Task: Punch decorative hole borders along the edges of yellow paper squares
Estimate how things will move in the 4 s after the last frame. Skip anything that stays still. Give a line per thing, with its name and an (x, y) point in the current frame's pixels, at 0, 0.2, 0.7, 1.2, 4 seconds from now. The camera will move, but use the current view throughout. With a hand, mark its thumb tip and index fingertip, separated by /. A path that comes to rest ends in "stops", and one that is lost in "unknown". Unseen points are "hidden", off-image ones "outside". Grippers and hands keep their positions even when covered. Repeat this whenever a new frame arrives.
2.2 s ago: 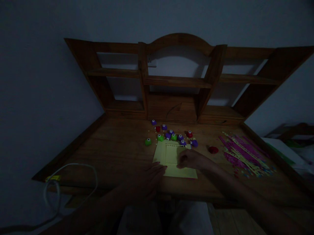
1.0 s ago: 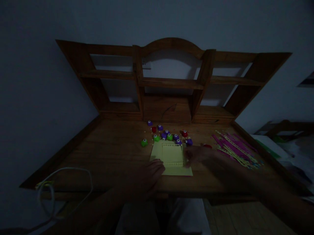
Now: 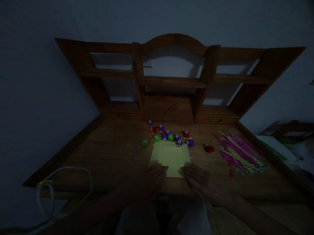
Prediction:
left hand: (156, 190)/(169, 175) (150, 190)/(164, 174) (163, 156)/(164, 153) (161, 154)/(165, 152) unknown
right hand: (193, 183)/(182, 177) (196, 185)/(185, 176) (170, 167)/(169, 162) (161, 168)/(163, 165) (174, 172)/(173, 165)

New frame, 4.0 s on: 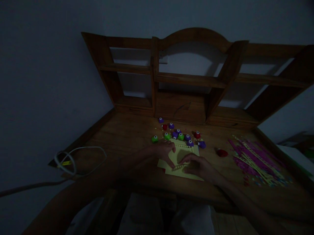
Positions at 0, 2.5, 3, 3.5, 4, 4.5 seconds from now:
small yellow paper square: (182, 155) (186, 158) (189, 156) (190, 156) (181, 156) (182, 156)
punched yellow paper strip: (181, 166) (283, 178) (263, 173) hidden hidden hidden
right hand: (184, 172)/(183, 164) (273, 172)/(274, 170) (251, 168)/(251, 161) (201, 149)/(200, 149) (190, 167)/(185, 166) (186, 164)/(188, 165)

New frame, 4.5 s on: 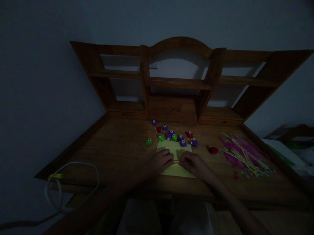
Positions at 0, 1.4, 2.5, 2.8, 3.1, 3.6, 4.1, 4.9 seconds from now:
left hand: (175, 163)/(173, 164) (171, 167)/(170, 158) (168, 181)/(175, 171) (170, 182)/(176, 171) (159, 182)/(169, 170) (175, 182)/(184, 170) (154, 181)/(166, 168) (159, 160)/(164, 156)
right hand: (180, 163)/(182, 164) (180, 167)/(183, 163) (187, 179)/(177, 168) (187, 180)/(178, 171) (194, 181)/(185, 170) (193, 181)/(187, 172) (192, 177)/(184, 168) (190, 164)/(186, 160)

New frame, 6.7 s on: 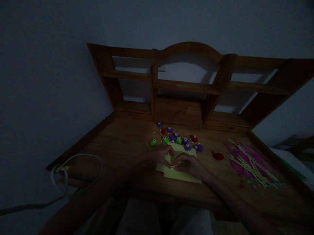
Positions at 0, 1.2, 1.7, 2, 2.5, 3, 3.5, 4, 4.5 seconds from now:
punched yellow paper strip: (175, 166) (178, 170) (181, 171) (180, 171) (181, 172) (187, 175) (188, 184) stops
left hand: (171, 165)/(172, 155) (174, 165)/(173, 157) (178, 170)/(173, 156) stops
right hand: (176, 170)/(175, 165) (184, 174)/(182, 169) (185, 171)/(183, 166) (187, 174)/(185, 170) (188, 172)/(186, 169) (191, 174)/(187, 167) (193, 174)/(190, 172) stops

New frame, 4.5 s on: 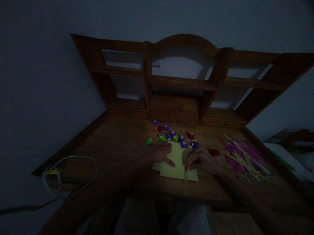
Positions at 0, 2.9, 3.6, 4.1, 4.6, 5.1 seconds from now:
small yellow paper square: (177, 156) (209, 220) (190, 160) (180, 163) stops
punched yellow paper strip: (186, 181) (194, 216) hidden hidden hidden hidden
left hand: (174, 168)/(169, 154) (175, 203)/(178, 200) (181, 182)/(173, 159) (177, 173)/(175, 170) (178, 170)/(176, 169) (179, 170)/(176, 171)
right hand: (190, 170)/(187, 167) outside/(239, 219) (205, 177)/(198, 171) (185, 173)/(183, 167) (186, 170)/(185, 171) (186, 170)/(186, 171)

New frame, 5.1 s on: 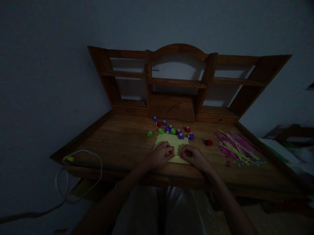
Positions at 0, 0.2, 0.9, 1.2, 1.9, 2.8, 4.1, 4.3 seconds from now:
left hand: (175, 155)/(173, 157) (176, 155)/(174, 156) (176, 155)/(173, 156) (176, 156)/(175, 154) (169, 156)/(172, 154) (163, 159)/(176, 155) (168, 161)/(175, 159) (167, 161)/(175, 158)
right hand: (181, 155)/(182, 156) (180, 154)/(182, 156) (181, 155)/(182, 156) (181, 155)/(182, 155) (184, 156)/(180, 148) (183, 154)/(184, 156) (181, 169)/(174, 154) (183, 169)/(175, 155)

